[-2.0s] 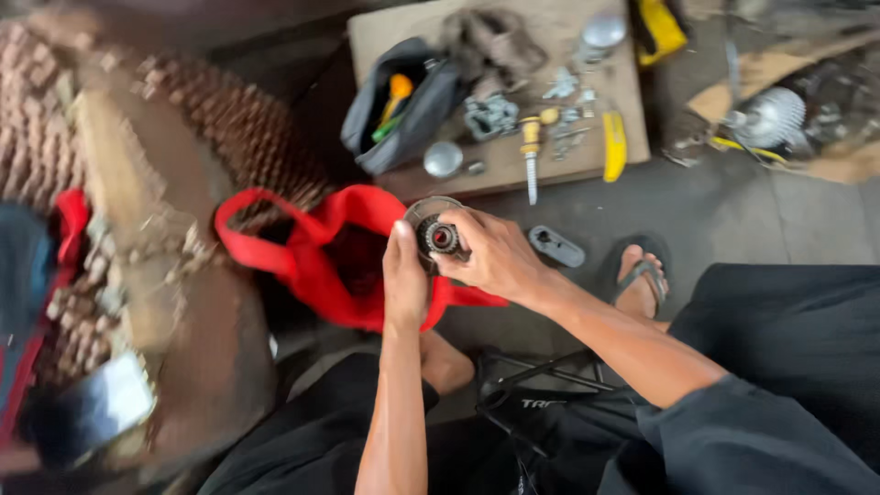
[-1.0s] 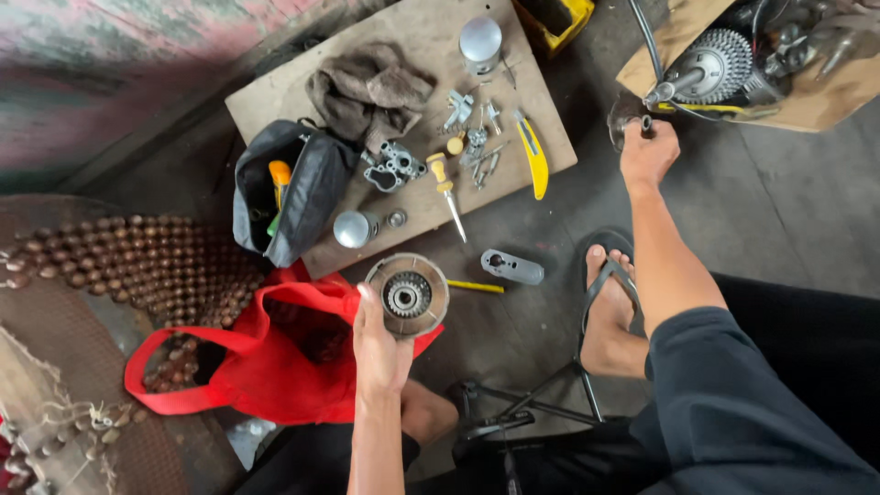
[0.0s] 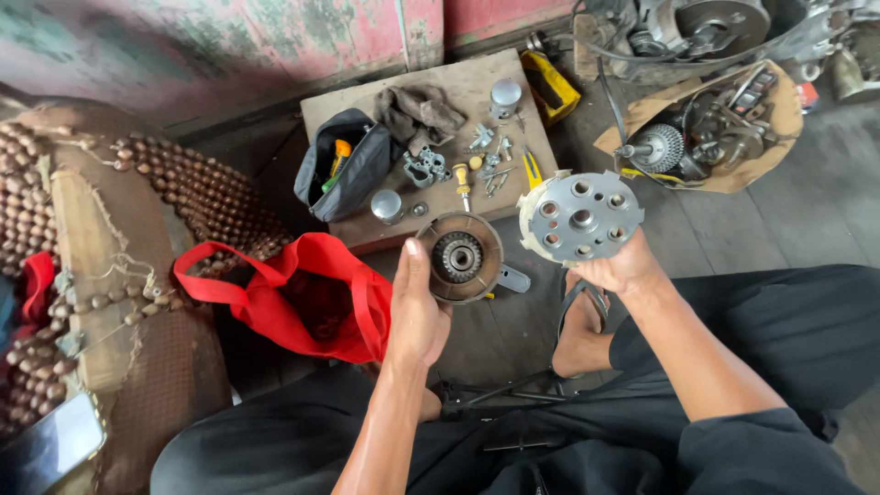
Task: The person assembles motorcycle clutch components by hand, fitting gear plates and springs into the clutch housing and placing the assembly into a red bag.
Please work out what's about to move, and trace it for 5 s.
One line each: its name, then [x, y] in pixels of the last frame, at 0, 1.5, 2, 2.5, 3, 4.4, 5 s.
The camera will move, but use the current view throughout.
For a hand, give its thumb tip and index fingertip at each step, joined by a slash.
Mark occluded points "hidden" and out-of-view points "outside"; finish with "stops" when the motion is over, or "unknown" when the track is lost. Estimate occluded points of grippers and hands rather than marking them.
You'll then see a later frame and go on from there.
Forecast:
slotted clutch housing drum: [459, 258] [471, 276] [459, 276] [455, 273] [457, 274] [458, 277] [417, 276]
gear hub with brown friction plates: [459, 257] [471, 277] [464, 277] [458, 275] [459, 275] [460, 278] [417, 273]
silver perforated plate with shaft: [582, 219] [543, 245] [498, 266] [496, 276] [491, 284] [525, 297] [538, 260]
notched metal roller ring: hidden hidden [511, 272] [500, 286] [499, 290] [523, 301] hidden
left hand: [411, 236]/[413, 226] [418, 265]/[441, 246] [417, 264]/[443, 245] [416, 265]/[440, 245] [466, 310]/[442, 261] [404, 278]/[435, 258] [359, 278]/[394, 255]
right hand: [608, 202]/[579, 202] [572, 244]/[548, 225] [515, 284]/[518, 252] [507, 294]/[509, 267] [510, 300]/[508, 275] [533, 295]/[513, 289] [566, 252]/[520, 250]

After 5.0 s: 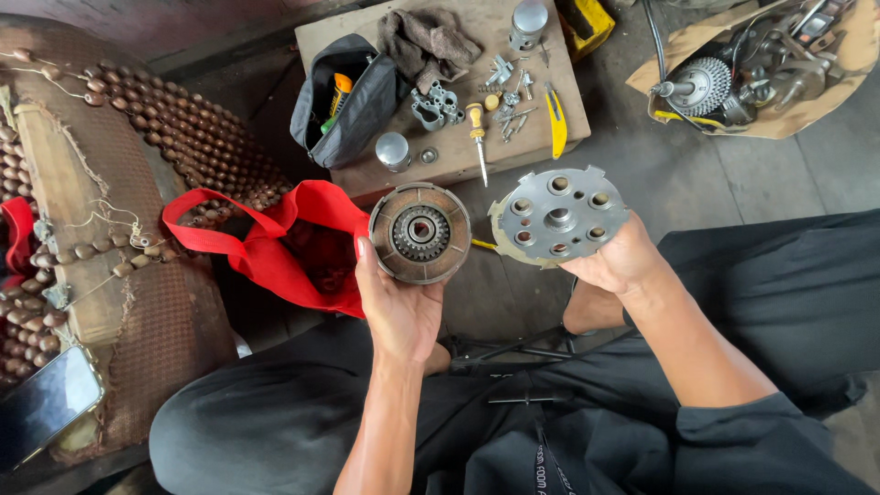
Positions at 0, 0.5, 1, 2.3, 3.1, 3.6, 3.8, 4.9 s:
slotted clutch housing drum: [419, 234] [420, 237] [416, 237] [438, 256] [473, 263] [488, 274] stops
gear hub with brown friction plates: [419, 231] [420, 236] [416, 237] [440, 257] [475, 264] [494, 274] stops
thin wire retaining ring: hidden hidden hidden hidden [473, 258] [485, 272] [488, 273] [494, 278]
left hand: [354, 238]/[393, 211] [374, 240]/[390, 216] [383, 241]/[381, 213] [377, 237]/[402, 211] [423, 243]/[447, 237] [461, 252]/[472, 247] [467, 255]/[472, 252] [432, 234]/[482, 236]
right hand: [588, 206]/[534, 204] [589, 202]/[544, 202] [584, 196]/[547, 200] [440, 258]/[441, 243] [491, 221]/[476, 200] [487, 230]/[481, 231] stops

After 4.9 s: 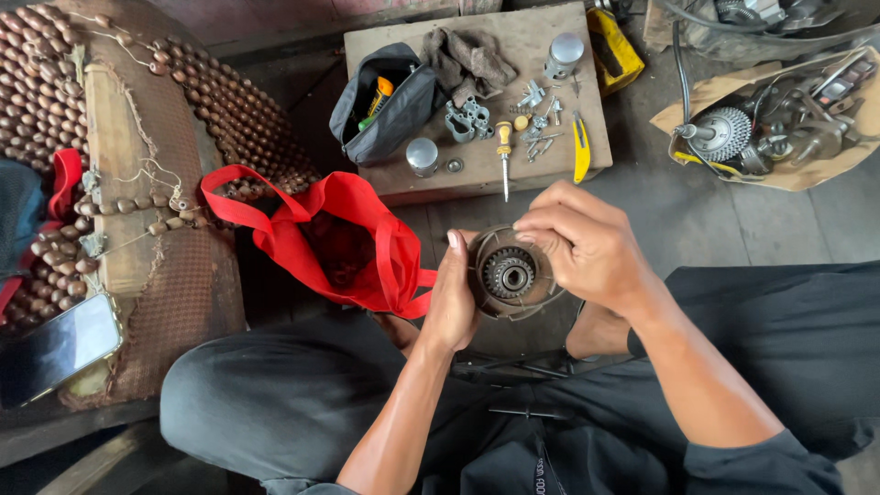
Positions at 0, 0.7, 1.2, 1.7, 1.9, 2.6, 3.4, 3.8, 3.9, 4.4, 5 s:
slotted clutch housing drum: [510, 274] [510, 269] [497, 256] [504, 260] [506, 261] [478, 241] [437, 227] stops
gear hub with brown friction plates: [512, 274] [511, 267] [506, 257] [514, 261] [517, 261] [546, 239] [531, 233] [531, 242] stops
dark perforated plate with shaft: hidden hidden hidden hidden hidden [481, 242] [437, 228] stops
thin wire retaining ring: [518, 271] [547, 288] hidden hidden hidden hidden hidden hidden hidden hidden hidden
left hand: [457, 230]/[503, 239] [464, 236]/[492, 234] [457, 235]/[478, 219] [461, 234]/[494, 209] [461, 233]/[494, 209] [436, 221]/[471, 202] [379, 213]/[419, 196] stops
right hand: [518, 223]/[514, 230] [546, 225]/[543, 239] [501, 281]/[502, 220] [517, 283]/[520, 243] [518, 285]/[520, 244] [559, 259]/[559, 221] [528, 243]/[543, 222] [530, 252]/[544, 233] [530, 253]/[544, 234] [520, 286]/[525, 288] [479, 288]/[479, 271]

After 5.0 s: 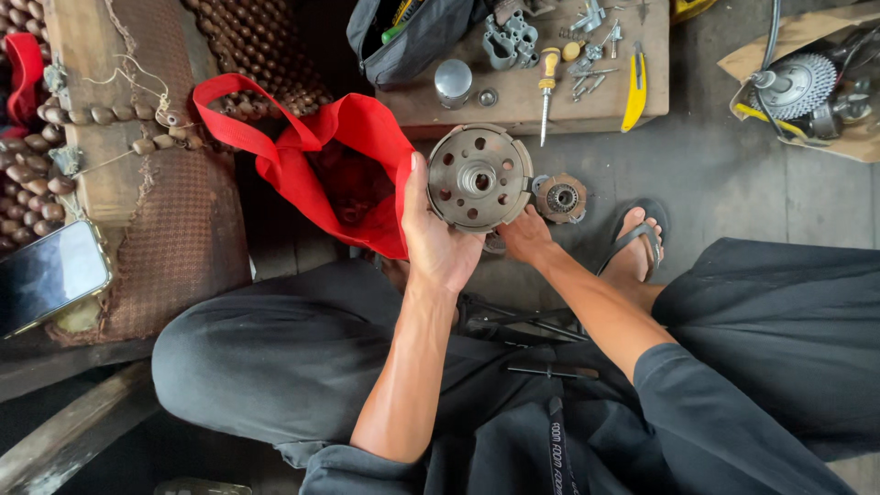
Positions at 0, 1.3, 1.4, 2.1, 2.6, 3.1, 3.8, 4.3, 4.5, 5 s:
slotted clutch housing drum: [478, 177] [458, 170] [463, 172] [490, 172] [513, 184] [516, 195] [527, 206] [549, 216] [532, 208] [515, 202]
silver perforated plate with shaft: [495, 241] [492, 233] [492, 239] [588, 187] [735, 181] [774, 182] hidden hidden hidden [741, 224]
dark perforated plate with shaft: [478, 179] [458, 171] [464, 175] [490, 173] [511, 186] [516, 196] [531, 210] [556, 221] [552, 214] [609, 173]
notched metal roller ring: hidden [520, 180] [525, 179] hidden hidden hidden hidden [534, 158] stops
left hand: [411, 150]/[461, 135] [389, 150]/[433, 130] [396, 144]/[443, 125] [427, 150]/[472, 128] [445, 156]/[507, 139] [449, 164]/[526, 154] [486, 200]/[517, 140] [535, 209]/[552, 144] [501, 193]/[530, 142] [471, 191]/[521, 162]
right hand: [498, 240]/[499, 222] [492, 238]/[501, 206] [490, 237]/[494, 220] [592, 198]/[600, 166] [610, 212]/[620, 182] [618, 222]/[618, 186] [583, 222]/[587, 199] [578, 235]/[576, 211] [586, 230]/[589, 211] [632, 203]/[630, 176]

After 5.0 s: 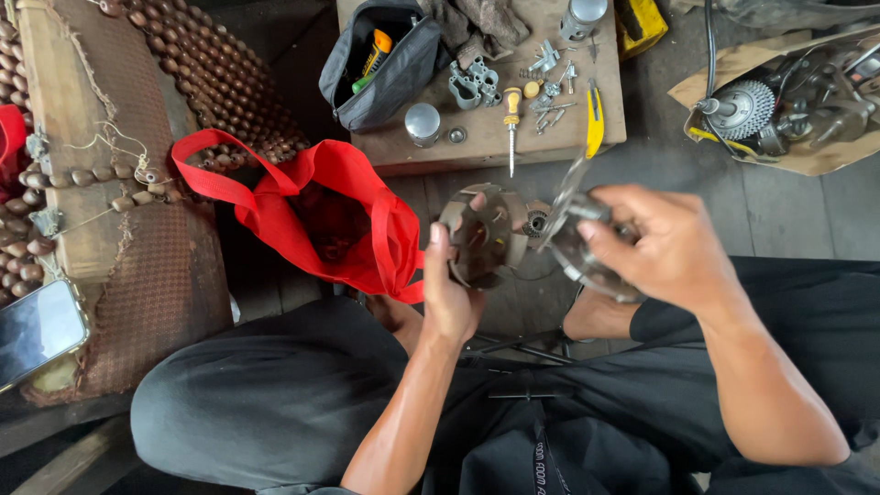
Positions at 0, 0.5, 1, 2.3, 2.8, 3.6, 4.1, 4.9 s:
slotted clutch housing drum: [480, 235] [495, 249] [506, 248] [513, 262] [504, 246] [513, 251] [492, 231] [435, 213]
silver perforated plate with shaft: [605, 272] [584, 266] [576, 273] [520, 259] [509, 242] [519, 251] [495, 230] [435, 212]
dark perforated plate with shaft: [565, 203] [555, 202] [555, 197] [590, 217] [531, 208] [446, 196] stops
left hand: [436, 228]/[484, 197] [436, 199]/[491, 211] [455, 197]/[517, 218] [458, 226]/[532, 216] [442, 208]/[514, 203] [453, 217]/[527, 201] [429, 203]/[486, 168] [371, 192]/[420, 169]
right hand: [586, 231]/[582, 206] [572, 227]/[583, 207] [566, 236]/[573, 222] [507, 276]/[513, 257] [536, 261]/[552, 215] [505, 272]/[521, 236] [577, 180]/[563, 167] [529, 228]/[538, 211]

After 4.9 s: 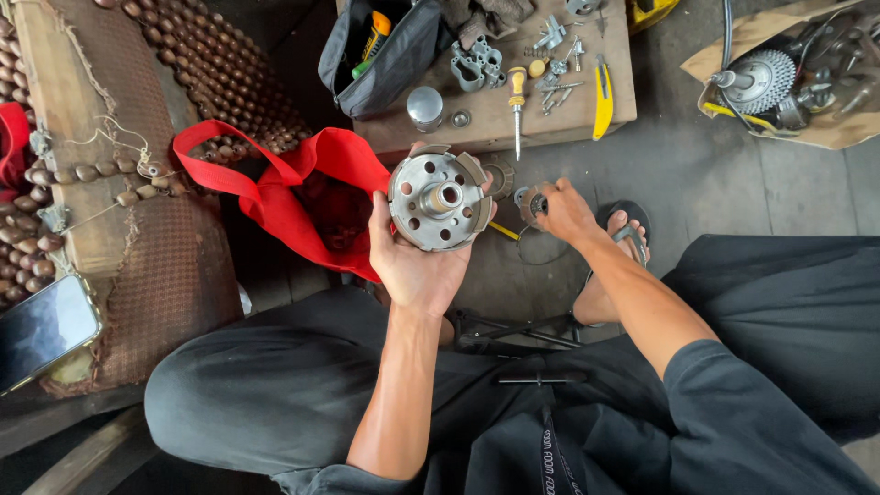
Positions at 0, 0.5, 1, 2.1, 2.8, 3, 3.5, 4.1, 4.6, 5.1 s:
slotted clutch housing drum: [439, 201] [449, 203] [476, 211] [500, 242] [501, 244] [502, 250] [492, 254] [500, 246] [495, 244] [503, 245]
gear hub with brown friction plates: [539, 205] [560, 184] [586, 167] [526, 245] [532, 254] [542, 260] [542, 260] [565, 254] [553, 259] [564, 269]
silver perforated plate with shaft: [439, 199] [449, 203] [476, 211] hidden hidden hidden hidden hidden hidden hidden
left hand: [373, 181]/[422, 155] [392, 187]/[427, 162] [424, 196]/[459, 164] [447, 205]/[517, 190] [459, 220]/[515, 182] [471, 226]/[528, 185] [494, 266]/[518, 190] [503, 267]/[516, 189] [496, 260]/[513, 187] [480, 254]/[514, 186]
right hand: [537, 213]/[546, 195] [556, 194]/[571, 175] [583, 183]/[598, 146] [527, 260]/[527, 232] [537, 269]/[532, 245] [550, 282]/[556, 243] [547, 284]/[547, 241] [561, 299]/[564, 195] [553, 311]/[551, 201] [558, 315]/[558, 222]

